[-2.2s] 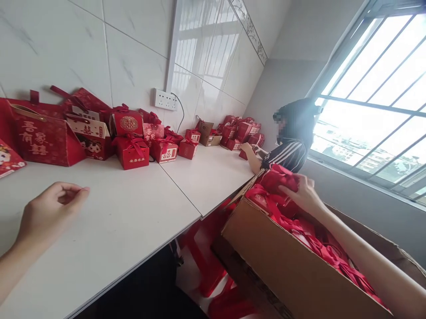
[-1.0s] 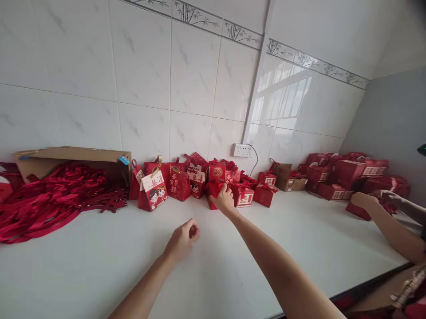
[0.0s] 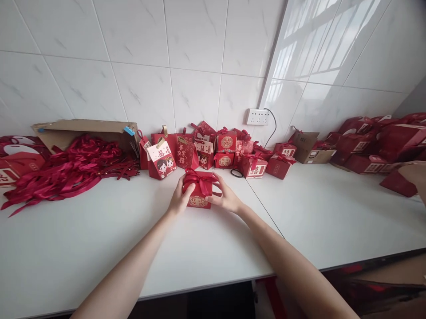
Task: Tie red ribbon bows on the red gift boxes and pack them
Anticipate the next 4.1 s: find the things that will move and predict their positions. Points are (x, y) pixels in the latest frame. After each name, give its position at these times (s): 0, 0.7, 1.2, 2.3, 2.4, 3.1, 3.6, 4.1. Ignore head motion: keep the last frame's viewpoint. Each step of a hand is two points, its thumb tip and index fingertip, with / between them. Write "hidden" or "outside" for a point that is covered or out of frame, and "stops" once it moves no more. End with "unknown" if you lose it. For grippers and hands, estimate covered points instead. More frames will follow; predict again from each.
red gift box with gold emblem and ribbon bow: (198, 190) (207, 187) (208, 186) (200, 188) (200, 188) (201, 190) (199, 189) (198, 186)
left hand: (194, 183)/(191, 174) (193, 182)/(194, 187) (203, 191)/(195, 175) (204, 190)/(190, 176) (205, 192)/(191, 177) unknown
right hand: (205, 199)/(210, 171) (212, 185)/(217, 167) (214, 186)/(223, 162) (194, 213)/(191, 215) (194, 214)/(192, 217) (193, 219)/(192, 223) (210, 192)/(218, 199) (208, 196)/(212, 198)

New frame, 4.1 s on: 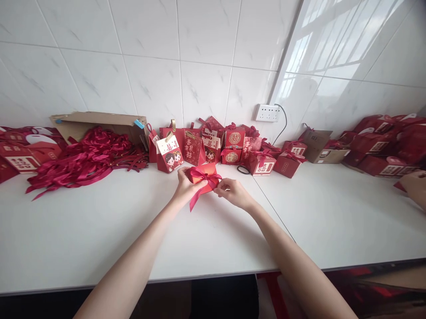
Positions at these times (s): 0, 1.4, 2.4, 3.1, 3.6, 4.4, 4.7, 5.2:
red gift box with gold emblem and ribbon bow: (206, 179) (207, 180) (211, 181) (212, 185) (214, 183) (213, 192) (211, 192) (210, 183)
left hand: (207, 181)/(191, 170) (209, 182)/(192, 171) (200, 177)/(200, 178) (204, 179)/(203, 181) (203, 177)/(197, 176) (205, 179)/(200, 177) stops
right hand: (214, 190)/(219, 192) (226, 169)/(227, 188) (221, 174)/(225, 182) (223, 172)/(227, 181) (227, 171)/(228, 179) (213, 188)/(216, 180) (203, 193)/(203, 184) (211, 186)/(209, 183)

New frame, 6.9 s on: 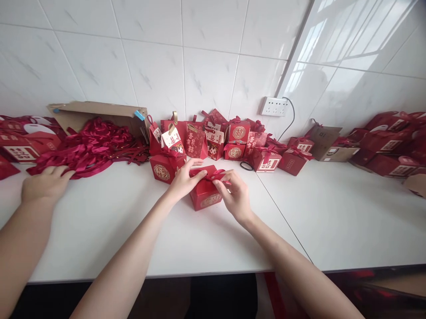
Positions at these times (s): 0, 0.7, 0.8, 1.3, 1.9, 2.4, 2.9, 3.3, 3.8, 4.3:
red gift box with gold emblem and ribbon bow: (206, 188) (209, 194) (209, 194) (206, 197) (206, 197) (208, 197) (212, 197) (213, 199) (212, 196) (212, 176)
left hand: (207, 172)/(205, 166) (213, 182)/(212, 182) (213, 183)/(211, 182) (211, 184)/(209, 187) (210, 184)/(208, 186) (210, 183)/(209, 185) (212, 185)/(209, 187) (213, 185)/(211, 186) (208, 181)/(200, 176) (208, 176)/(201, 170)
right hand: (215, 183)/(217, 188) (211, 200)/(214, 206) (211, 202)/(215, 208) (208, 205)/(213, 211) (209, 208)/(212, 215) (222, 203)/(220, 203) (225, 182)/(236, 191) (228, 167)/(238, 183) (222, 175)/(231, 186) (225, 173)/(225, 180)

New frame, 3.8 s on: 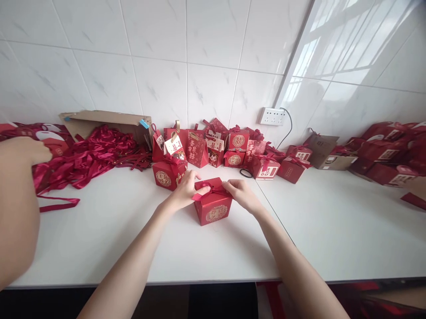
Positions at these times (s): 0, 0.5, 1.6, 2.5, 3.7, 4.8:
red gift box with gold emblem and ribbon bow: (212, 202) (213, 182) (216, 181) (215, 182) (213, 186) (214, 190)
left hand: (209, 187)/(201, 182) (209, 182)/(202, 176) (203, 179)/(201, 183) (200, 182)/(197, 185) (198, 175)/(198, 180) (215, 187)/(209, 174)
right hand: (222, 181)/(231, 192) (225, 179)/(225, 186) (231, 175)/(230, 185) (229, 173)/(228, 183) (215, 192)/(211, 194) (222, 214)/(216, 210)

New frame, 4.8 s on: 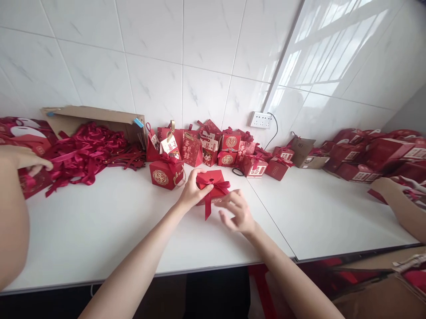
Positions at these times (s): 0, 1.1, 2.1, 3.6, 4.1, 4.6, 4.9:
red gift box with gold emblem and ribbon bow: (211, 187) (216, 188) (216, 187) (216, 189) (227, 184) (277, 216) (326, 238)
left hand: (212, 184)/(206, 172) (214, 188)/(214, 187) (214, 187)/(213, 185) (202, 180)/(199, 186) (198, 178)/(195, 182) (205, 181)/(200, 184) (216, 181)/(214, 184)
right hand: (220, 208)/(214, 205) (227, 190)/(232, 198) (228, 179)/(230, 184) (227, 187)/(228, 176) (223, 199)/(241, 169) (303, 206)/(274, 210) (318, 252)/(386, 219)

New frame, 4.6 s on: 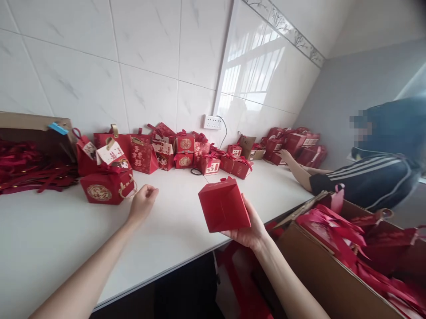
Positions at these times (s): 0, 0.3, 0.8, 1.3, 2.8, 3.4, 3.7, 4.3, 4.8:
red gift box with gold emblem and ribbon bow: (224, 206) (253, 212) (298, 228) (328, 244) (223, 233) stops
left hand: (159, 189)/(155, 193) (169, 187)/(168, 190) (269, 246)/(301, 241) (256, 211)/(254, 222) (217, 216)/(224, 215) (214, 217)/(222, 216) (217, 221)/(223, 218) (220, 217)/(220, 214) (223, 222)/(224, 224)
right hand: (240, 192)/(222, 201) (248, 225)/(282, 189) (284, 248)/(355, 212) (308, 264)/(411, 238) (245, 232)/(237, 229) (240, 266)/(240, 263) (233, 233)/(223, 226) (225, 251)/(217, 253) (239, 250)/(247, 223)

